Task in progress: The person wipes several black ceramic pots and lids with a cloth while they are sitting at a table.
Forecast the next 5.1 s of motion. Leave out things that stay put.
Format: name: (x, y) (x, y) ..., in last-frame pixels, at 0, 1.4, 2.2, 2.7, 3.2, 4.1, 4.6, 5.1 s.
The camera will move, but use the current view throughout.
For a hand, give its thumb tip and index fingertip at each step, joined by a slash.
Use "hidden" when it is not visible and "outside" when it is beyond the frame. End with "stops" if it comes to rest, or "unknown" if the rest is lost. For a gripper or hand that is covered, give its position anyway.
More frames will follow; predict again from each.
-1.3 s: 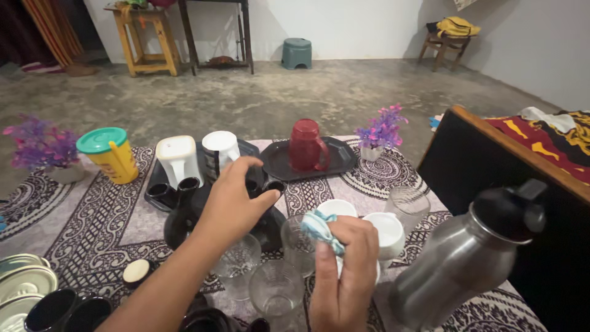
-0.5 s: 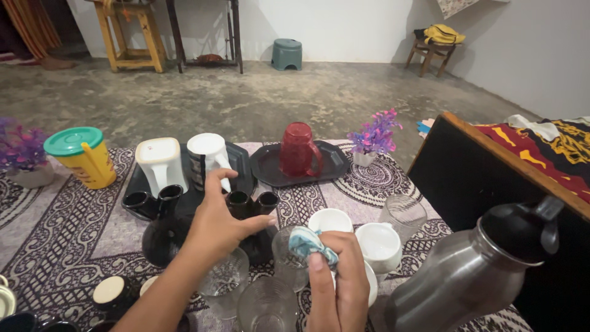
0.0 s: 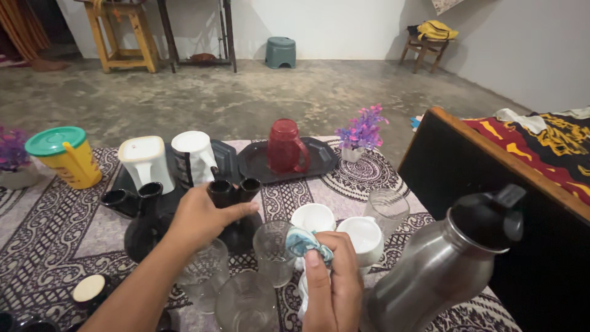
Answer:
black two-spouted ceramic vase: (236, 223) (332, 304) (323, 314) (323, 313) (322, 325) (359, 299) (308, 311) (280, 291)
blue and white cloth: (305, 244) (349, 292) (358, 292) (362, 292) hidden hidden (340, 200) (352, 204)
left hand: (253, 209)/(240, 200) (331, 241)/(324, 236) (316, 260)/(306, 253) (241, 229)/(251, 231) (342, 301)/(336, 280) (366, 306)/(308, 240) (275, 222)/(278, 228) (317, 271)/(276, 214)
right hand: (316, 253)/(309, 245) (353, 299)/(343, 245) (343, 274)/(323, 250) (377, 260)/(344, 248) (335, 295)/(342, 279) (408, 235)/(359, 222) (363, 176)/(280, 177) (340, 172)/(309, 176)

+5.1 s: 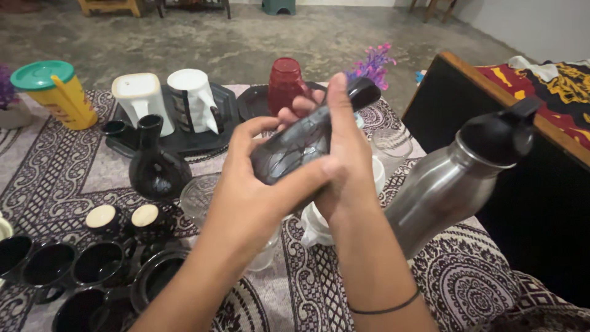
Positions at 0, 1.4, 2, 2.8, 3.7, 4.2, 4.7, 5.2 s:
black two-spouted ceramic vase: (301, 143) (267, 122) (255, 116) (279, 150) (270, 115) (227, 118) (219, 118) (228, 126)
blue and white cloth: (358, 120) (300, 119) (287, 122) (318, 134) (321, 121) (256, 160) (245, 160) (255, 162)
left hand: (325, 168)/(281, 125) (279, 153)/(257, 114) (275, 152)/(233, 113) (227, 144)/(235, 155) (305, 155)/(252, 102) (210, 137)/(220, 115) (202, 145)/(215, 118) (205, 143)/(225, 128)
right hand: (348, 82)/(313, 94) (325, 108)/(278, 90) (303, 110)/(269, 111) (322, 93)/(260, 91) (320, 92)/(274, 68) (266, 117)/(253, 102) (262, 120)/(242, 132) (263, 143)/(248, 127)

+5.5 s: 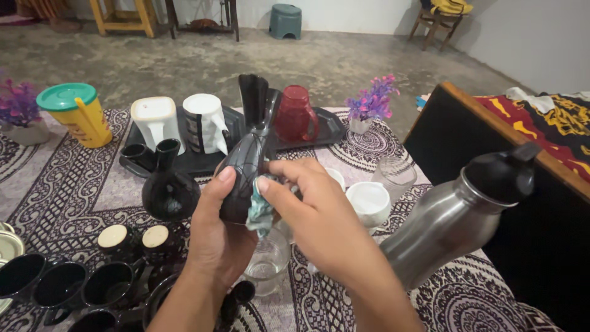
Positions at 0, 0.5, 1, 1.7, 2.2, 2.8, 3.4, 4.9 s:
black two-spouted ceramic vase: (247, 157) (253, 153) (246, 151) (246, 147) (243, 148) (238, 146) (227, 144) (231, 150)
blue and white cloth: (260, 205) (276, 149) (269, 144) (274, 154) (277, 161) (259, 142) (255, 144) (261, 171)
left hand: (226, 174)/(249, 164) (233, 165)/(247, 149) (235, 169)/(238, 144) (235, 169)/(240, 145) (234, 166)/(234, 141) (227, 167)/(230, 142) (213, 164)/(241, 160) (197, 164)/(242, 152)
right hand: (266, 189)/(267, 172) (283, 168)/(274, 158) (280, 164)/(267, 150) (276, 166)/(268, 155) (272, 161)/(268, 146) (265, 163)/(259, 148) (248, 169)/(260, 168) (273, 147)/(261, 142)

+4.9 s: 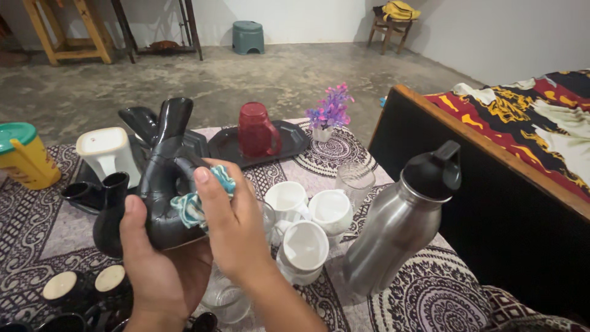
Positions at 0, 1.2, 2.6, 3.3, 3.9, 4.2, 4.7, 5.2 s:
black two-spouted ceramic vase: (169, 180) (189, 172) (134, 185) (147, 188) (164, 185) (219, 195) (248, 218) (227, 202)
blue and white cloth: (198, 198) (218, 189) (196, 203) (217, 192) (210, 178) (239, 174) (286, 183) (250, 162)
left hand: (129, 200)/(182, 180) (188, 208)/(174, 173) (136, 208)/(206, 208) (176, 202)/(181, 182) (192, 207)/(152, 172) (237, 230)/(208, 173) (265, 262)/(238, 188) (249, 231)/(213, 178)
right hand: (205, 174)/(198, 169) (234, 162)/(206, 164) (182, 213)/(212, 183) (209, 216)/(224, 176) (222, 184)/(216, 151) (258, 147)/(230, 124) (306, 143)/(269, 160) (289, 144)/(250, 127)

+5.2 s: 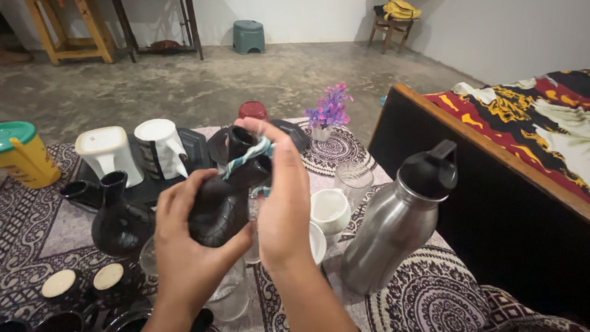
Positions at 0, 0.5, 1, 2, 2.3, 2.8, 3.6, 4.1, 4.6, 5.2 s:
black two-spouted ceramic vase: (226, 198) (229, 197) (196, 189) (202, 193) (211, 197) (217, 200) (222, 195) (222, 200) (230, 198) (209, 185)
blue and white cloth: (249, 159) (290, 156) (234, 147) (234, 131) (235, 130) (244, 148) (261, 146) (255, 154) (270, 150) (233, 183)
left hand: (248, 228)/(212, 175) (253, 229)/(218, 177) (233, 213)/(177, 171) (236, 216)/(185, 172) (241, 219)/(200, 171) (243, 229)/(205, 178) (243, 230)/(208, 175) (248, 223)/(182, 180) (250, 233)/(208, 175) (222, 211)/(189, 185)
right hand: (287, 140)/(248, 124) (269, 138)/(280, 130) (234, 149)/(239, 138) (237, 158)/(244, 132) (221, 161)/(236, 137) (229, 156)/(244, 122) (282, 139)/(275, 128) (296, 126)/(237, 120) (300, 130)/(286, 130) (260, 147)/(203, 160)

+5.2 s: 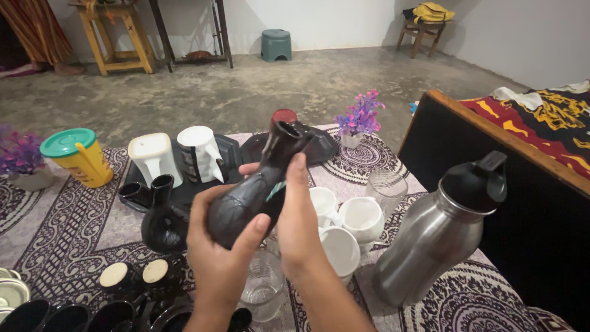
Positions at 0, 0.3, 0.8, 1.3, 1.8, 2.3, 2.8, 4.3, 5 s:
black two-spouted ceramic vase: (254, 192) (265, 200) (269, 207) (257, 204) (267, 187) (244, 193) (246, 195) (223, 191) (214, 185)
blue and white cloth: (276, 191) (312, 188) hidden hidden hidden (268, 211) (285, 187) (251, 226) (228, 237)
left hand: (265, 218)/(234, 191) (276, 226)/(246, 196) (275, 233)/(253, 202) (255, 226)/(234, 198) (262, 214)/(225, 174) (220, 204)/(214, 189) (222, 205)/(212, 188) (244, 215)/(222, 180) (226, 206)/(214, 184)
right hand: (303, 157)/(247, 168) (342, 147)/(303, 130) (332, 141)/(309, 133) (306, 153)/(267, 148) (315, 158)/(308, 138) (274, 162)/(247, 157) (269, 166)/(263, 157) (249, 186)/(242, 167) (242, 199)/(239, 191)

